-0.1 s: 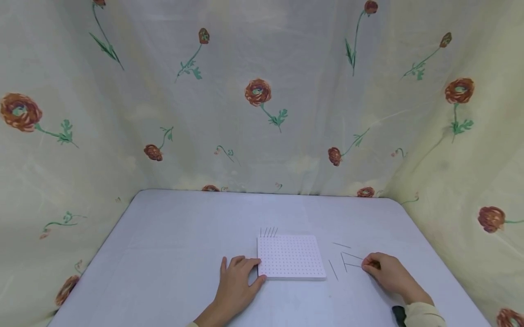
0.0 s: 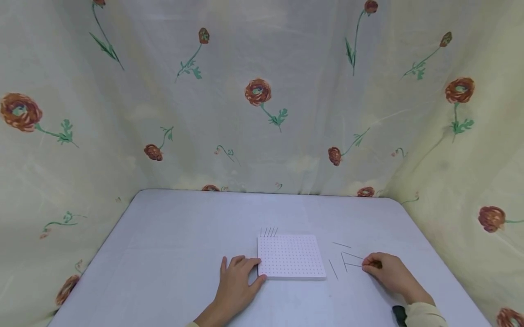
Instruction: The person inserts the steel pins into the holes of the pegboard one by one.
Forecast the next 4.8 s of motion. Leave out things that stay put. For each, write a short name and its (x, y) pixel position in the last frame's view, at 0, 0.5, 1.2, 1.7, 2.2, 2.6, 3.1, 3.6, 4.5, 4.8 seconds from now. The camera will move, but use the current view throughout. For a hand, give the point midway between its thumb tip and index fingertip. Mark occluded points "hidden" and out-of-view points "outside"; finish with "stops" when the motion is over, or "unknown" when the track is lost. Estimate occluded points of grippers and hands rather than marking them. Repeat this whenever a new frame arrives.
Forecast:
thin steel pin: (355, 265) (354, 265) (353, 264) (356, 262) (361, 253) (357, 242) (355, 239) (343, 230) (300, 221) (282, 226)
right hand: (362, 260) (362, 261) (363, 262) (364, 261) (367, 248) (362, 236) (362, 226) (349, 216) (308, 210) (293, 214)

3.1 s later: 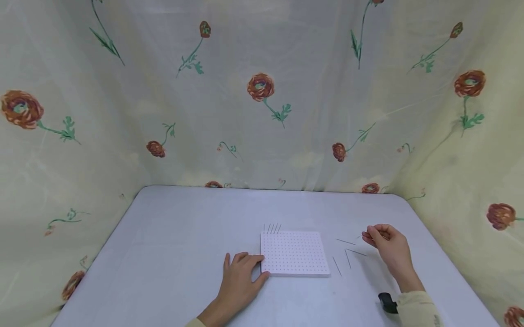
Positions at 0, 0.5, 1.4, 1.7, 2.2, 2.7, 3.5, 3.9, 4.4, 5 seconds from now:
thin steel pin: (359, 236) (347, 228) (304, 219) (285, 223) (283, 228) stops
right hand: (366, 224) (353, 214) (311, 207) (296, 211) (292, 217) (289, 218) (288, 219) (287, 219) (286, 222) (299, 217)

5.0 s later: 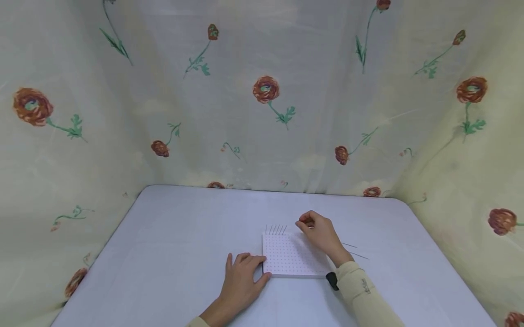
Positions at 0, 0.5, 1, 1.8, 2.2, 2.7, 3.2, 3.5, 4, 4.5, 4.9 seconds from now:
right hand: (301, 218) (327, 217) (358, 228) (369, 248) (370, 251) (369, 254) stops

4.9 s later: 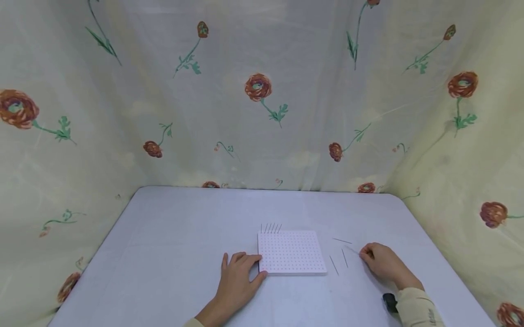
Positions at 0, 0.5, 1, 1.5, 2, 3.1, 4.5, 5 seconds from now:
thin steel pin: (353, 250) (359, 243) (351, 233) (346, 235) (342, 235) (306, 220) (282, 228) (282, 228)
right hand: (361, 249) (363, 244) (356, 236) (352, 228) (350, 224) (313, 210) (289, 218) (288, 219)

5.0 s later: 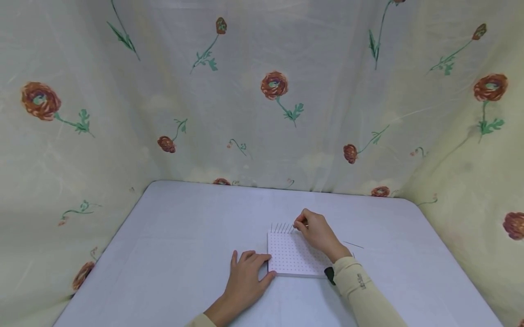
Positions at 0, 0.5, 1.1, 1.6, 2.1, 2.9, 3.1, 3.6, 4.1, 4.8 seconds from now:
right hand: (299, 220) (298, 223) (309, 219) (335, 216) (353, 223) (366, 238) (366, 241) (365, 243) stops

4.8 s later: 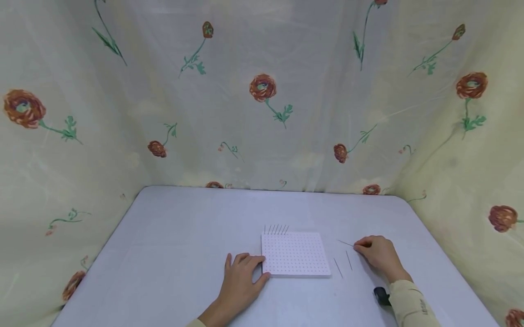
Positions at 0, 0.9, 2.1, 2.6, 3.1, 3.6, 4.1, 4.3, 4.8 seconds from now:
thin steel pin: (346, 243) (345, 242) (356, 236) (351, 231) (346, 235) (346, 231) (332, 225) (323, 223) (308, 221)
right hand: (354, 243) (356, 244) (362, 230) (357, 229) (352, 226) (353, 220) (338, 213) (330, 211) (315, 209)

